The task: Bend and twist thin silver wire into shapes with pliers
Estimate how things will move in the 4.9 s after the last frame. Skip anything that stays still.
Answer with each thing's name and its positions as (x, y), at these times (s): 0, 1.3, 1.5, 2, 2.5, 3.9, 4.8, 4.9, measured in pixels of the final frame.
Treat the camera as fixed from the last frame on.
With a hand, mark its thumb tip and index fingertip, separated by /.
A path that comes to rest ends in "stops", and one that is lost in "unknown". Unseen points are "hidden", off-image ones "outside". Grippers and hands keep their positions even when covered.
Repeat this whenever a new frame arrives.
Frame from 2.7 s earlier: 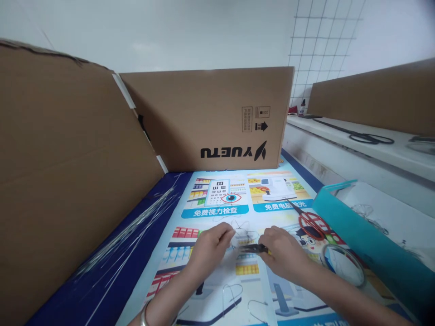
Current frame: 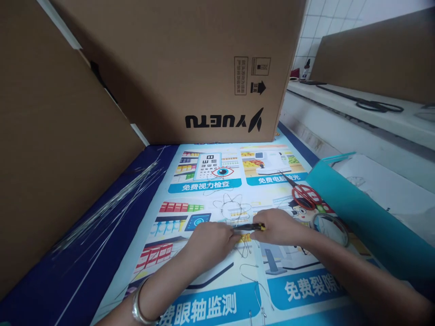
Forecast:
pliers with yellow and black handles: (253, 226) (250, 222) (257, 216) (256, 215) (254, 218) (253, 227) (249, 235) (250, 235)
left hand: (240, 234)/(229, 243) (235, 269)/(224, 256) (214, 244)/(203, 237) unknown
right hand: (254, 233)/(260, 232) (252, 230)/(259, 229) (253, 224)/(261, 226) (254, 223)/(261, 226) (254, 225)/(261, 227) (259, 238)/(259, 239) (257, 246)/(257, 247) (257, 244)/(257, 245)

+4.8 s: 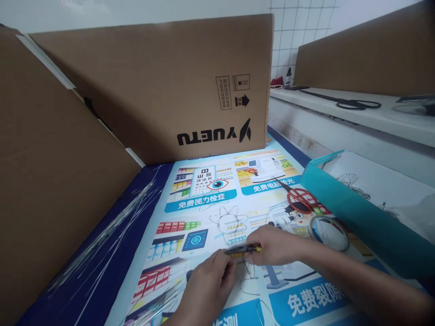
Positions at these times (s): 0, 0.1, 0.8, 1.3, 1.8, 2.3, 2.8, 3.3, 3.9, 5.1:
pliers with yellow and black handles: (245, 248) (246, 248) (248, 233) (259, 212) (255, 231) (252, 234) (248, 244) (249, 239) (253, 210) (258, 205)
short silver wire piece: (229, 253) (229, 252) (238, 253) (234, 249) (232, 237) (231, 239) (231, 246) (231, 240) hidden hidden
left hand: (230, 265)/(232, 271) (230, 264)/(232, 270) (237, 261)/(234, 265) (233, 251)/(229, 258) (227, 243)/(226, 250) (228, 248)/(228, 257) (233, 252)/(231, 260) (229, 246)/(231, 254) (209, 222)/(209, 230) (227, 213)/(226, 217)
right hand: (253, 259)/(254, 259) (253, 257)/(254, 257) (249, 246)/(250, 250) (258, 221)/(260, 221) (259, 230)/(259, 232) (256, 237)/(256, 238) (250, 250)/(255, 253) (249, 244)/(257, 248) (250, 213)/(258, 220) (254, 208)/(256, 218)

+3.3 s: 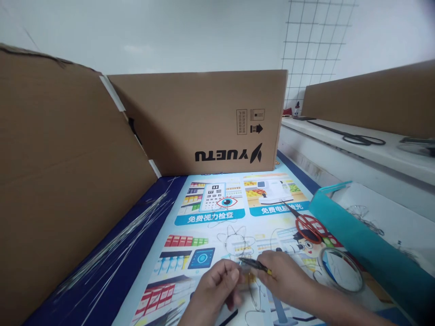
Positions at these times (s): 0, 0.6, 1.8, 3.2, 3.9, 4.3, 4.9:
pliers with yellow and black handles: (256, 264) (261, 233) (267, 228) (264, 231) (251, 239) stops
flower-shaped silver wire frame: (235, 241) (235, 241) (236, 247) (233, 252) (233, 261) (232, 266) (233, 266)
left hand: (239, 268)/(239, 278) (218, 241)/(217, 249) (235, 234)/(234, 237) (231, 235)/(230, 241) (231, 242)/(231, 247) stops
right hand: (257, 269)/(264, 276) (259, 236)/(266, 245) (262, 232)/(263, 242) (261, 235)/(265, 245) (257, 243)/(260, 246) stops

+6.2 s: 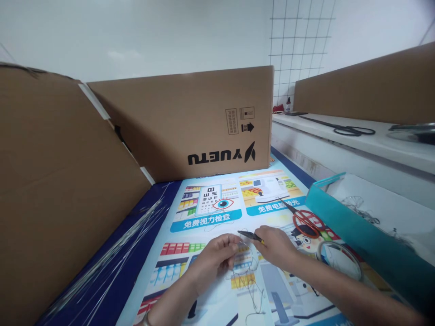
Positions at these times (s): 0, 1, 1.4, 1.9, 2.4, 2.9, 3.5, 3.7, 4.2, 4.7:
left hand: (238, 244)/(241, 244) (243, 246)/(238, 255) (243, 246)/(238, 256) (239, 239)/(237, 251) (241, 244)/(238, 254) (240, 244)/(238, 254) (240, 246)/(237, 255) (241, 247)/(237, 255) stops
right hand: (254, 240)/(260, 243) (253, 244)/(258, 246) (259, 245)/(262, 244) (264, 241)/(265, 243) (263, 243)/(264, 243) (264, 242)/(265, 242) (265, 240)/(265, 240) stops

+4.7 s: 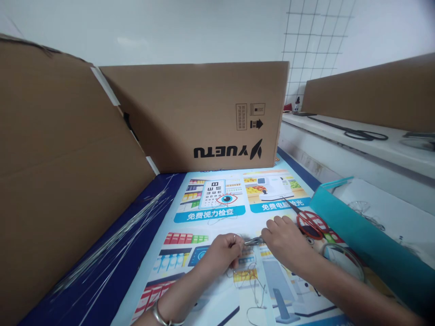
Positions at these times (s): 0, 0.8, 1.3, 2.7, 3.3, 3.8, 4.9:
right hand: (271, 236)/(269, 239) (272, 240)/(270, 242) (270, 238)/(269, 241) (271, 239)/(273, 240) (269, 245)/(270, 244) (269, 243)/(270, 243) (270, 241)/(268, 243)

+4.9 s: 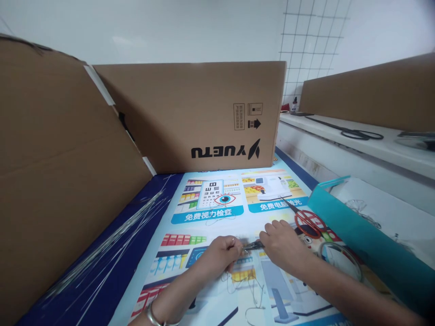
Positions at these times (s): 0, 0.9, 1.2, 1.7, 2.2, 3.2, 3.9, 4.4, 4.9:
pliers with yellow and black handles: (256, 244) (260, 240) (263, 236) (260, 239) (261, 237) (259, 239) (260, 239) (263, 236) (261, 240)
flower-shaped silver wire frame: (240, 260) (240, 257) (240, 258) (240, 254) stops
left hand: (242, 249)/(238, 257) (240, 247)/(239, 253) (242, 246)/(240, 254) (242, 238)/(240, 247) (242, 236)/(240, 244) (248, 239)/(245, 239) (246, 238)/(247, 242) (247, 238)/(246, 243) (244, 236)/(245, 242)
right hand: (268, 240)/(266, 243) (269, 240)/(271, 239) (271, 237)/(273, 235) (267, 241)/(272, 242) (264, 239)/(271, 240) (263, 241)/(270, 243) (267, 241)/(272, 242) stops

